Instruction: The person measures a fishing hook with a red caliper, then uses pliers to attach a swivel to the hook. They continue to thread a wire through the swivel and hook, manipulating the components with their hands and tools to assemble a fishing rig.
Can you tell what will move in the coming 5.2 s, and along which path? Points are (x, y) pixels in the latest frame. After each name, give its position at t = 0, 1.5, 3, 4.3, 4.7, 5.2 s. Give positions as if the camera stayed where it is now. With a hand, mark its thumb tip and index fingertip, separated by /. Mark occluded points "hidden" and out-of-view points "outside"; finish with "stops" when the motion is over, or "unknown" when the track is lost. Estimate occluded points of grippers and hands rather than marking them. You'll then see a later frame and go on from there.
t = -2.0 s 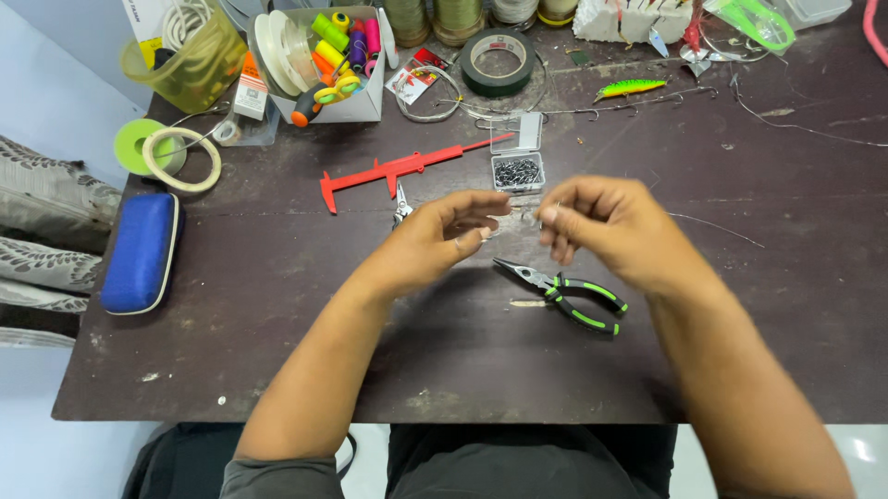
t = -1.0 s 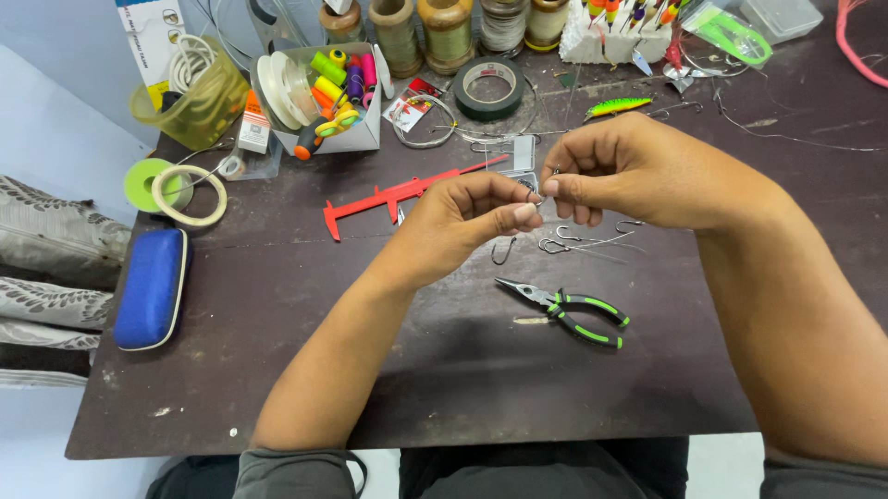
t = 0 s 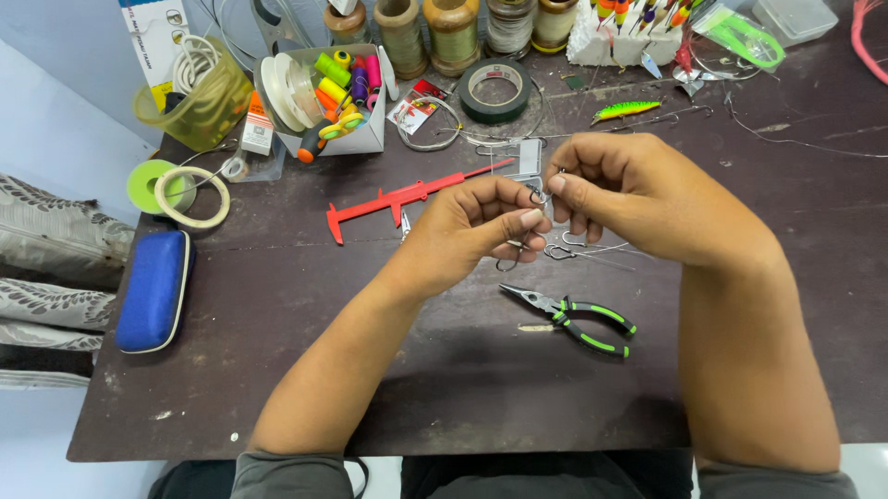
fishing hook with wire leader: (541, 195) (547, 197) (493, 218) (525, 186) (526, 189) (553, 151)
fishing hook with short wire: (515, 255) (522, 249) (502, 148) (510, 197) (495, 225) (509, 170)
left hand: (533, 218)/(537, 211) (538, 216)/(540, 211) (498, 162)/(493, 152) (514, 202)/(521, 190) (518, 202)/(523, 189) (353, 219)/(319, 214)
right hand: (547, 184)/(545, 201) (548, 189)/(553, 209) (496, 212)/(502, 219) (533, 188)/(526, 183) (534, 189)/(526, 184) (562, 144)/(561, 155)

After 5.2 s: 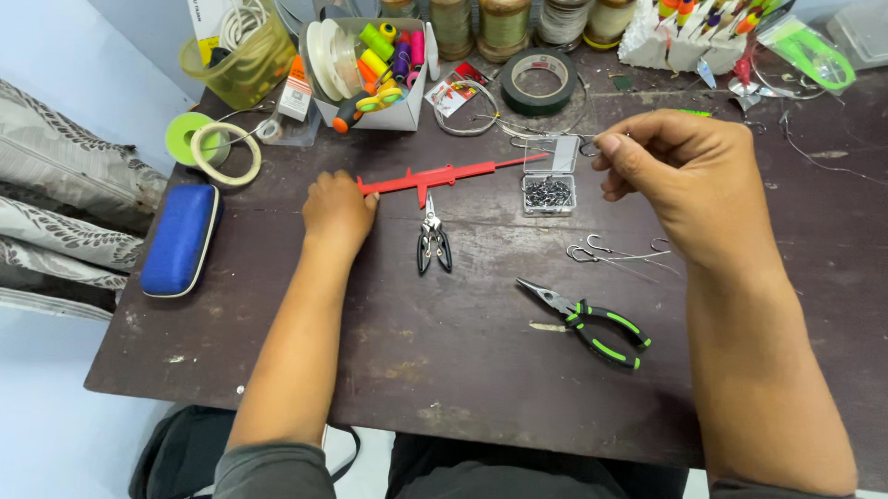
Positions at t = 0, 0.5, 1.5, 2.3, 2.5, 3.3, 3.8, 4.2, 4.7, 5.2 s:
red plastic caliper: (434, 177) (424, 159) (806, 15) outside (831, 19) (667, 146) (587, 228) (562, 207) (589, 268) (592, 269)
fishing hook with wire leader: (592, 146) (612, 140) (682, 83) (674, 94) (644, 115) (624, 195) (580, 281) (576, 299) (606, 291) (591, 292)
fishing hook with short wire: (544, 161) (561, 171) (596, 108) (586, 98) (561, 131) (569, 194) (524, 292) (520, 318) (546, 296) (539, 295)
left hand: (377, 195)/(344, 186) (346, 181)/(331, 176) (581, 110)/(581, 57) (599, 126)/(600, 62) (596, 141)/(585, 67) (545, 199)/(552, 169) (499, 256)/(504, 239) (471, 242)/(474, 229) (511, 291)/(513, 271) (526, 309)/(533, 288)
right hand: (603, 139)/(600, 152) (623, 131)/(621, 144) (698, 83)/(686, 93) (702, 93)/(689, 90) (669, 112)/(661, 102) (637, 196)/(630, 189) (597, 276)/(589, 271) (583, 298)/(576, 292) (613, 292)/(605, 285) (599, 292)/(593, 287)

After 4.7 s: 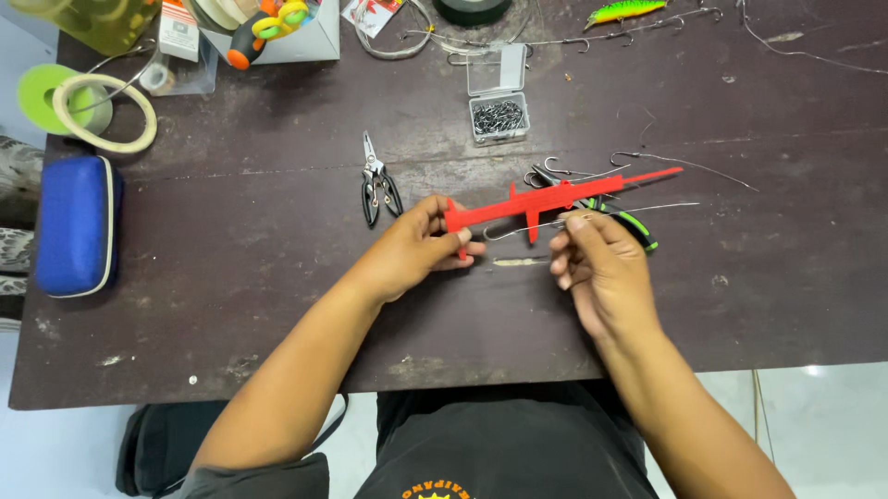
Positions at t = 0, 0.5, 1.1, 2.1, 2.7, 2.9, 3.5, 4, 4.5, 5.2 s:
red plastic caliper: (545, 200) (549, 204) (540, 196) (534, 201) (506, 179) (492, 195) (527, 220) (518, 217) (519, 227) (513, 219)
green and black pliers: (599, 211) (599, 211) (599, 211) (599, 211) (589, 211) (609, 220) (673, 225) stops
fishing hook with wire leader: (566, 220) (551, 224) (539, 215) (529, 220) (590, 223) (612, 225) (688, 229) (533, 215) (536, 224) (527, 215)
fishing hook with short wire: (505, 234) (497, 234) (490, 222) (473, 229) (425, 208) (410, 215) (461, 237) (447, 265) (455, 268) (458, 292)
left hand: (468, 233)/(468, 212) (485, 252)/(491, 227) (482, 236)/(485, 214) (462, 229)/(459, 219) (413, 206)/(414, 198) (400, 210)/(403, 202) (451, 230)/(434, 228) (438, 254)/(434, 242) (443, 270)/(442, 254) (446, 289)/(447, 289)
right hand: (574, 220)/(565, 215) (559, 223)/(553, 218) (550, 215)/(543, 215) (537, 224)/(529, 220) (589, 249)/(583, 238) (616, 265)/(603, 251) (705, 224)/(699, 225) (540, 211)/(530, 205) (542, 227)/(533, 223) (533, 223)/(525, 215)

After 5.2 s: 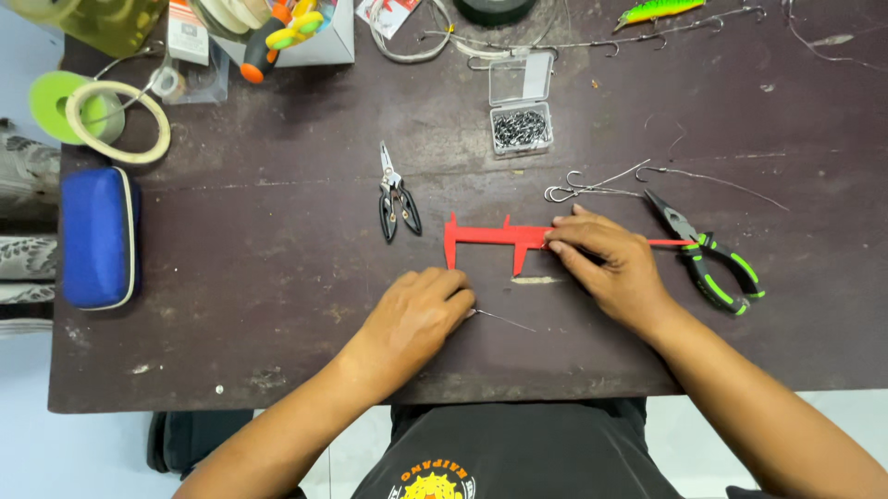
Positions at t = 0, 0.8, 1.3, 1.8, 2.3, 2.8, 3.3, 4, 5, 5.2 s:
fishing hook with wire leader: (549, 237) (565, 231) (534, 236) (536, 225) (536, 227) (535, 227) (536, 225) (531, 236) (522, 246) (530, 241)
fishing hook with short wire: (477, 312) (474, 255) (470, 257) (467, 258) (466, 259) (468, 258) (474, 254) hidden (501, 227) (499, 225)
left hand: (465, 309)/(466, 309) (465, 261)/(458, 259) (460, 262)/(458, 261) (456, 264)/(450, 263) (454, 263)/(450, 263) (457, 267)/(453, 264) (466, 266)/(466, 256) (516, 252)/(509, 227) (500, 231)/(497, 244) (495, 232)/(496, 232)
right hand: (555, 245)/(547, 238) (572, 232)/(567, 227) (543, 243)/(538, 231) (547, 228)/(540, 218) (546, 230)/(541, 221) (546, 230)/(541, 221) (546, 227)/(542, 220) (542, 236)/(530, 229) (532, 251)/(532, 246) (534, 250)/(529, 244)

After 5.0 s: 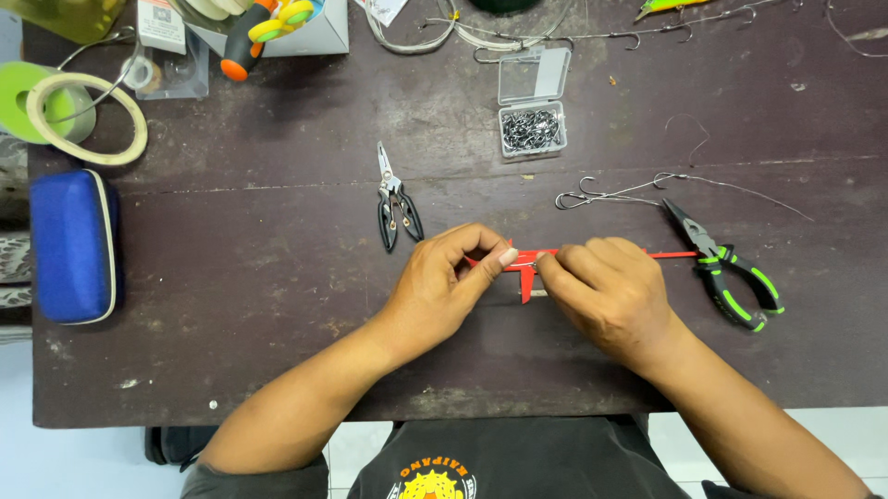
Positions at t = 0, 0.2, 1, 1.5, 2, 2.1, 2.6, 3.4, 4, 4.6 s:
fishing hook with wire leader: (531, 263) (540, 257) (574, 234) (574, 233) (568, 234) (568, 234) (565, 235) (524, 252) (518, 257) (521, 268)
fishing hook with short wire: (511, 245) (509, 246) (470, 268) (470, 272) stops
left hand: (509, 251)/(506, 263) (505, 254)/(505, 252) (464, 270)/(455, 266) (478, 279)/(472, 270) (464, 287)/(462, 269) (466, 285)/(463, 268) (449, 276)/(449, 274) (457, 282)/(452, 275) stops
right hand: (543, 270)/(543, 263) (545, 269)/(540, 262) (587, 244)/(590, 241) (590, 242)/(592, 238) (582, 244)/(584, 240) (583, 244)/(585, 240) (586, 243)/(585, 239) (547, 264)/(542, 256) (542, 266)/(544, 261) (547, 273)/(540, 265)

